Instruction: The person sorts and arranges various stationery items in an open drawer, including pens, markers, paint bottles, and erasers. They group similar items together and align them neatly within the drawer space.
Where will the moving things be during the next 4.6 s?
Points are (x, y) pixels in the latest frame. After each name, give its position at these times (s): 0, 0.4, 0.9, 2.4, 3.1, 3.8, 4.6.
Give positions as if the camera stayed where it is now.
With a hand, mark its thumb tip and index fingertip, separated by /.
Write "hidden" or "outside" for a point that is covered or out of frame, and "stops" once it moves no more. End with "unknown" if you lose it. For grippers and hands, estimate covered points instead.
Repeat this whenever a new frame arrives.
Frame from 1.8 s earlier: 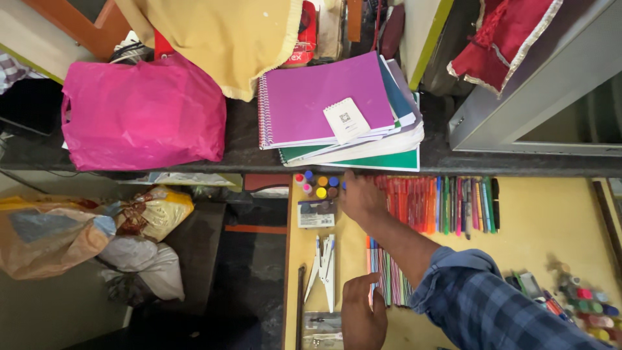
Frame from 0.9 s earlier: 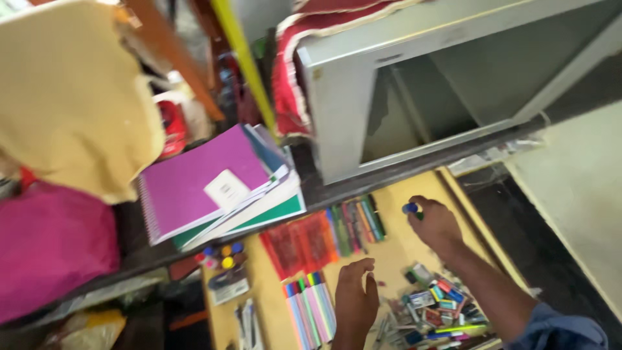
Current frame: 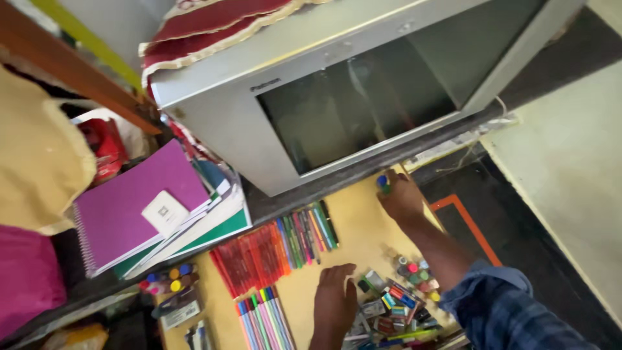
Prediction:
orange-capped paint bottle: (174, 273) (174, 273) (174, 273) (174, 273) (174, 273) (174, 268) (190, 264)
yellow-capped paint bottle: (176, 285) (176, 285) (176, 285) (176, 285) (179, 279) (184, 279) (199, 273)
left hand: (350, 282)/(352, 267) (358, 272)/(358, 254) (353, 264)/(346, 239) (206, 314)/(186, 294) (204, 326)/(193, 308) (208, 327)/(202, 309) (211, 326)/(207, 312)
right hand: (382, 192)/(387, 172) (383, 190)/(387, 169) (371, 231)/(373, 211) (209, 288)/(205, 271) (197, 275)/(171, 281) (194, 281)/(175, 278) (203, 279)/(193, 271)

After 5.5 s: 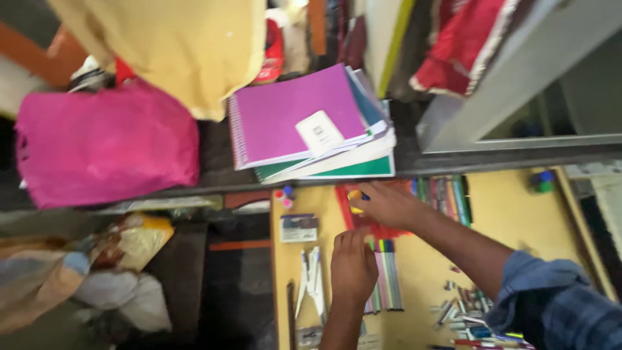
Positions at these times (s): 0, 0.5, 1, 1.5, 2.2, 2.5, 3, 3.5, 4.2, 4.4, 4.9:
bright blue-capped paint bottle: (544, 177) (544, 177) (544, 177) (544, 177) (544, 177) (544, 177) (558, 190) (566, 187) (559, 185) (552, 188) (544, 191)
green-capped paint bottle: (544, 187) (544, 187) (544, 187) (544, 187) (544, 187) (544, 187) (564, 202) (575, 204) (567, 205) stops
dark blue-capped paint bottle: (365, 196) (516, 219) (531, 222) (546, 225) (546, 217) (544, 214) (552, 205) (560, 202) (563, 196) (565, 197) (562, 193)
orange-capped paint bottle: (355, 195) (498, 214) (525, 215) (525, 215) (527, 209) (526, 209) (528, 196) (528, 189) (523, 192) stops
yellow-capped paint bottle: (356, 208) (502, 226) (531, 226) (542, 227) (543, 215) (544, 214) (535, 194) stops
brown-capped paint bottle: hidden hidden hidden hidden (554, 225) (556, 222) (549, 201) stops
left hand: (366, 248)/(368, 230) (471, 256)/(476, 238) (518, 262)/(519, 238) (522, 247)/(517, 212) (536, 236)/(528, 202) (547, 236)/(525, 203) (540, 212)/(517, 187) (540, 204)/(513, 179) (539, 207)/(511, 183) stops
right hand: (367, 216)/(355, 205) (496, 238)/(492, 218) (522, 240)/(518, 216) (539, 243)/(549, 223) (538, 234)/(547, 214) (556, 231)/(566, 211) (560, 195)/(567, 186) (565, 208)/(581, 179) (560, 201)/(572, 185) (563, 202)/(569, 184) (558, 197)/(577, 186)

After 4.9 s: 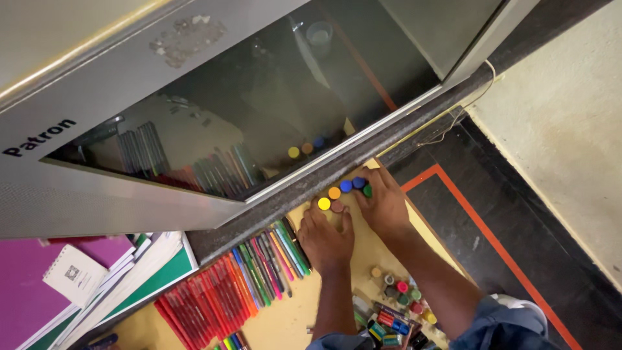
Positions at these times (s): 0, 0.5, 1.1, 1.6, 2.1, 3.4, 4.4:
green-capped paint bottle: (367, 191) (371, 190) (371, 191) (369, 196) (365, 210) (368, 208) (367, 214)
yellow-capped paint bottle: (324, 203) (327, 204) (327, 202) (325, 202) (325, 202) (338, 210) (349, 194)
brown-capped paint bottle: (336, 206) (339, 206) (338, 205) (337, 205) (336, 206) (356, 194) (359, 186)
left hand: (347, 210)/(315, 198) (350, 210)/(317, 197) (346, 211)/(317, 199) (345, 212)/(316, 199) (344, 212)/(315, 202) (346, 220)/(330, 211) (344, 217)/(339, 203)
right hand: (355, 190)/(363, 173) (355, 189)/(368, 178) (357, 187)/(365, 183) (360, 194)/(364, 186) (355, 207)/(356, 199) (357, 199)/(358, 187) (360, 214)/(362, 205)

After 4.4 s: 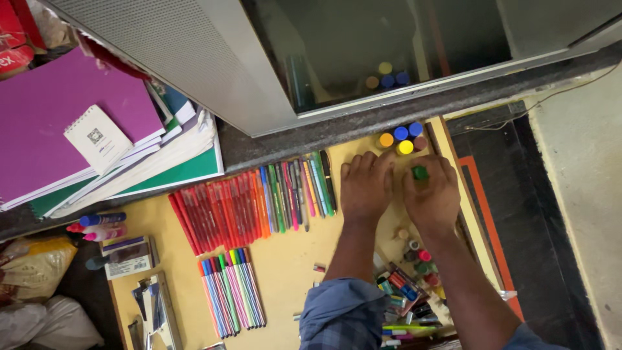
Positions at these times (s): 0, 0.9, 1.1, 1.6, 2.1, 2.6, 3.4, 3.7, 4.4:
green-capped paint bottle: (419, 173) (406, 163) (407, 155) (407, 145) (409, 149) (409, 149) (409, 149) (409, 149) (405, 145)
orange-capped paint bottle: (386, 140) (386, 140) (386, 140) (386, 140) (386, 140) (389, 136) (392, 155) (408, 172) (405, 159)
yellow-capped paint bottle: (405, 147) (394, 154) (393, 152) (394, 153) (397, 158) (432, 156) (425, 154) stops
left hand: (391, 169)/(391, 153) (384, 167)/(377, 156) (386, 167)/(379, 145) (392, 168)/(384, 144) (381, 172)/(385, 155) (379, 162)/(374, 136) (397, 167)/(383, 148) (415, 184)/(397, 170) (412, 170)/(392, 153)
right hand: (409, 171)/(416, 163) (401, 172)/(412, 156) (405, 167)/(415, 160) (408, 159)/(411, 157) (390, 169)/(402, 154) (431, 167)/(439, 158) (419, 166)/(436, 148) stops

